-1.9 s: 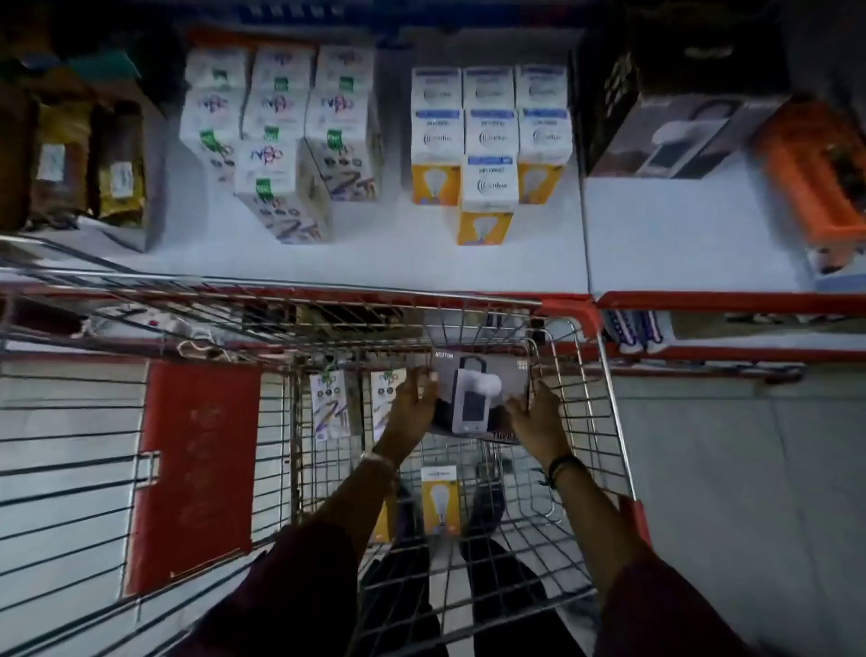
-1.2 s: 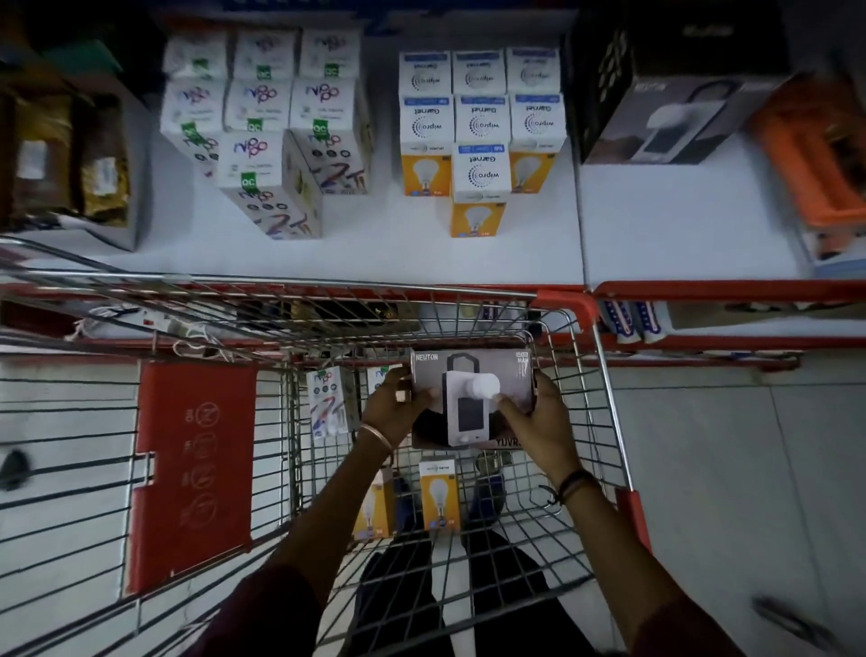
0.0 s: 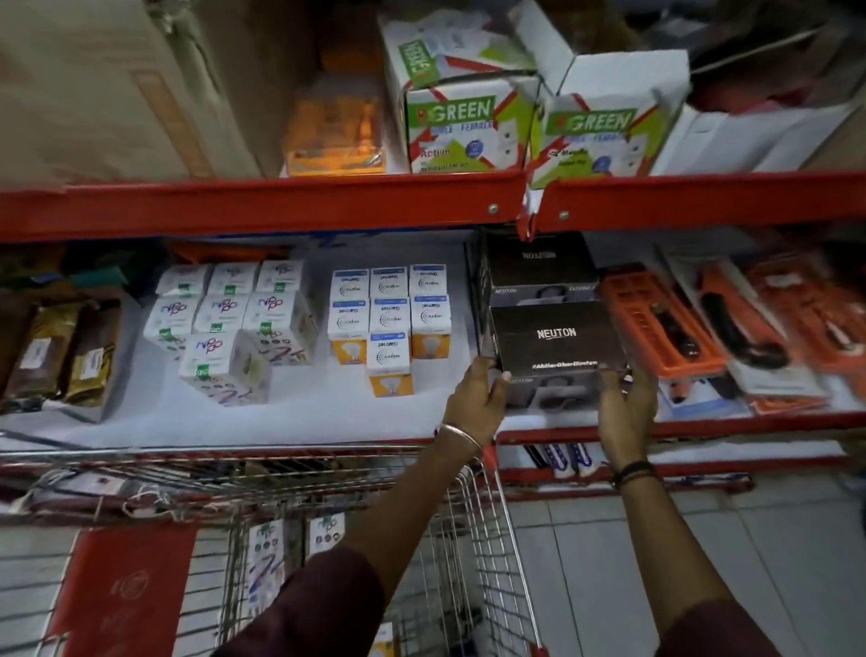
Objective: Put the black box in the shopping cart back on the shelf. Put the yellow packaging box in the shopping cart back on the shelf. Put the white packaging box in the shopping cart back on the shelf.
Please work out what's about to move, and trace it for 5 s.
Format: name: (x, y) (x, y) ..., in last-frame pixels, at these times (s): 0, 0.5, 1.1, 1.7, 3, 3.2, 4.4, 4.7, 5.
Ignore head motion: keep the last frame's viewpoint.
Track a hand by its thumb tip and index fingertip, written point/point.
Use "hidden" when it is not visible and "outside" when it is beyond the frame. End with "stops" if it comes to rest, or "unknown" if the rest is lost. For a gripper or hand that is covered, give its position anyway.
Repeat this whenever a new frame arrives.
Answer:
yellow Wipro bulb box: outside outside outside outside (300, 398) (322, 380) (343, 373) stops
yellow Wipro bulb box: (383, 641) (383, 641) (383, 641) outside (447, 393) (448, 374) (457, 364) stops
white Nippo box: (265, 562) (265, 562) (265, 562) (265, 562) (265, 562) (265, 562) (265, 562) (269, 543) (270, 547)
left hand: (506, 372)/(497, 366) (492, 391)/(481, 368) (321, 594)/(311, 583) outside/(299, 635) (328, 414)/(292, 395) (345, 399)/(314, 381) (249, 530)/(235, 511) (281, 539)/(258, 512) (280, 538)/(260, 513)
right hand: (603, 365)/(612, 352) (590, 386)/(630, 369) (370, 594)/(383, 557) (341, 655)/(392, 605) (420, 421)/(459, 391) (424, 399)/(456, 372) (308, 550)/(339, 516) (302, 551)/(345, 503) (306, 553)/(343, 513)

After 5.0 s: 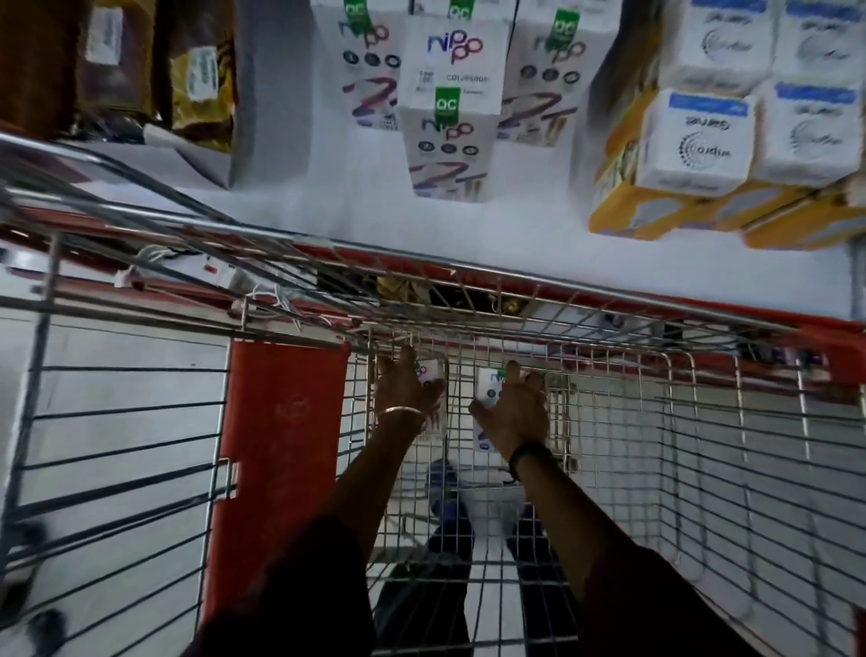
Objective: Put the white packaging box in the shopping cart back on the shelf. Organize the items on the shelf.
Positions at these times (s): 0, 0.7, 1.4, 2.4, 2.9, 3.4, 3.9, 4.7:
yellow Wipro bulb box: (673, 163) (673, 163) (673, 163) (673, 163) (673, 163) (673, 163) (676, 161) (684, 143)
yellow Wipro bulb box: (816, 221) (816, 221) (816, 221) (816, 221) (816, 221) (816, 221) (839, 178) (852, 163)
white Nippo box: (428, 387) (431, 379) (273, 61) (344, 98) (355, 90) stops
white Nippo box: (490, 404) (631, 387) (575, 148) (553, 124) (552, 113) stops
left hand: (441, 381)/(413, 346) (471, 399)/(404, 323) (340, 127)/(230, 77) (335, 91)/(331, 125) (346, 81)/(336, 121) (587, 153)/(583, 146) (680, 155)/(623, 154) (684, 136)/(633, 167)
right hand: (470, 402)/(511, 365) (595, 426)/(698, 354) (520, 205)/(617, 158) (561, 121)/(562, 163) (551, 108)/(556, 158) (789, 242)/(743, 254) outside/(835, 191) outside/(816, 194)

